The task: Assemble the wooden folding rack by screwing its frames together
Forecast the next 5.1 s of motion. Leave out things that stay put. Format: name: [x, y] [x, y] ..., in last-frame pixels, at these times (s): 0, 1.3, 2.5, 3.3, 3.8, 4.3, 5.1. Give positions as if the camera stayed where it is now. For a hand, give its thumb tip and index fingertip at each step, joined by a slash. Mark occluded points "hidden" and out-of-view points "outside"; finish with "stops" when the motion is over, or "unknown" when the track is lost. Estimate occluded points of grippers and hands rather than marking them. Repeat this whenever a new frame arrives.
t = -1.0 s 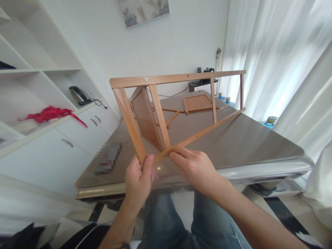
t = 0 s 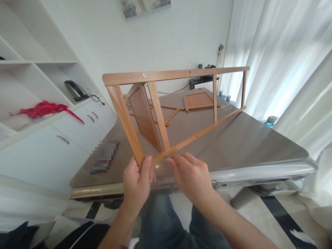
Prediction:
wooden rack frame with shelf panel: [179, 74] [179, 85] [180, 102] [179, 102] [178, 102] [176, 103] [178, 101]
small metal hex key: [167, 158] [172, 170] [152, 119] stops
left hand: [149, 155]/[147, 169] [147, 159]/[150, 166] [130, 119]/[141, 119] stops
right hand: [172, 159]/[174, 166] [176, 171]/[174, 176] [160, 126]/[155, 127] [160, 121]/[158, 128] [157, 121]/[160, 129] [155, 119]/[162, 126] [157, 120]/[165, 133]

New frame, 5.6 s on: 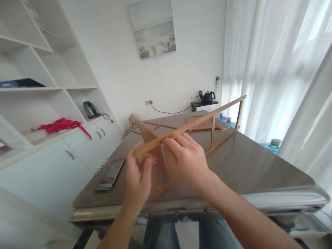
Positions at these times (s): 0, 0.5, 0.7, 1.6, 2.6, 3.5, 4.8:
wooden rack frame with shelf panel: [185, 128] [185, 128] [183, 114] [182, 106] [180, 107] [181, 107] [186, 113]
small metal hex key: [163, 142] [179, 166] [181, 181] [171, 176] [171, 178] [171, 178] [174, 186]
left hand: [149, 158]/[145, 149] [163, 188]/[163, 188] [159, 183]/[159, 182] [154, 175]/[155, 187] [154, 176]/[156, 184] [155, 176]/[156, 183] [156, 182]/[157, 184]
right hand: [168, 144]/[167, 150] [182, 167]/[180, 169] [184, 182]/[181, 185] [176, 180]/[172, 182] [174, 178]/[178, 190] [175, 179]/[179, 192] [178, 187]/[174, 191]

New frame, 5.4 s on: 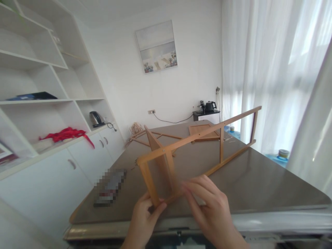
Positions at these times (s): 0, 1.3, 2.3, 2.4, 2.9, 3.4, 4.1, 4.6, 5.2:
small metal hex key: [181, 183] [165, 156] [166, 154] [167, 155] [166, 155] [165, 156] [165, 155] [166, 155] [167, 153]
left hand: [165, 201]/[165, 202] [147, 159]/[151, 156] [148, 160]/[151, 156] [147, 160]/[152, 156] [148, 160]/[151, 156] [148, 160]/[152, 157] [147, 160]/[151, 157] [148, 160]/[151, 158] [167, 197]/[164, 193]
right hand: [187, 189]/[180, 187] [171, 157]/[166, 161] [171, 157]/[167, 158] [170, 156]/[170, 158] [171, 156]/[173, 161] [170, 156]/[173, 162] [169, 157]/[172, 161] [169, 157]/[174, 163] [174, 157]/[171, 160]

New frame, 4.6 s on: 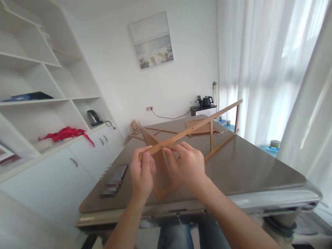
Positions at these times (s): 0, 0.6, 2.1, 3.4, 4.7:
wooden rack frame with shelf panel: [184, 133] [185, 134] [179, 111] [182, 112] [185, 120]
small metal hex key: [163, 147] [165, 145] [171, 175] [175, 177] [176, 184]
left hand: [147, 151]/[150, 150] [166, 184]/[164, 182] [160, 172]/[161, 177] [163, 175]/[166, 182] [165, 183]/[166, 186]
right hand: [167, 149]/[171, 154] [171, 148]/[169, 151] [177, 178]/[172, 180] [179, 178]/[179, 186] [181, 184]/[179, 193]

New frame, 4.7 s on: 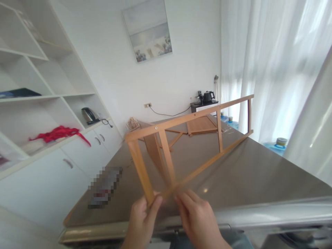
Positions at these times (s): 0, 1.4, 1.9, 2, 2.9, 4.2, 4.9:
wooden rack frame with shelf panel: [185, 118] [184, 137] [185, 138] [184, 136] [184, 139] [185, 137] [185, 136]
small metal hex key: [174, 196] [169, 171] [159, 155] [158, 154] [159, 156] [157, 155] [161, 152]
left hand: [160, 195]/[163, 197] [137, 176]/[137, 160] [145, 154]/[151, 152] stops
right hand: [180, 197]/[177, 207] [172, 177]/[168, 175] [167, 160]/[161, 161] [165, 158]/[160, 159] [166, 159]/[165, 164] [166, 150]/[172, 159] [164, 153]/[171, 152]

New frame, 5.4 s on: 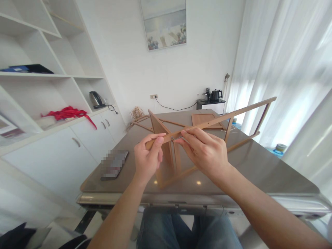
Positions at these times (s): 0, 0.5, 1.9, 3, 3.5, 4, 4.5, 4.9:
wooden rack frame with shelf panel: [198, 127] [197, 127] [198, 126] [198, 127] [198, 126] [198, 127] [197, 126] [199, 107]
small metal hex key: [175, 138] [175, 138] [176, 138] [175, 138] [175, 138] [175, 138] [204, 177] [188, 179]
left hand: [162, 136]/[165, 136] [161, 137]/[164, 136] [161, 137]/[164, 137] [161, 137]/[164, 137] [161, 137]/[164, 137] [161, 137]/[164, 136] [171, 183]/[168, 178] [165, 173]/[165, 177]
right hand: [179, 138]/[182, 134] [179, 139]/[182, 135] [179, 138]/[183, 136] [179, 138]/[183, 137] [179, 140]/[180, 137] [186, 141]/[177, 142] [206, 181]/[203, 183] [192, 183]/[185, 180]

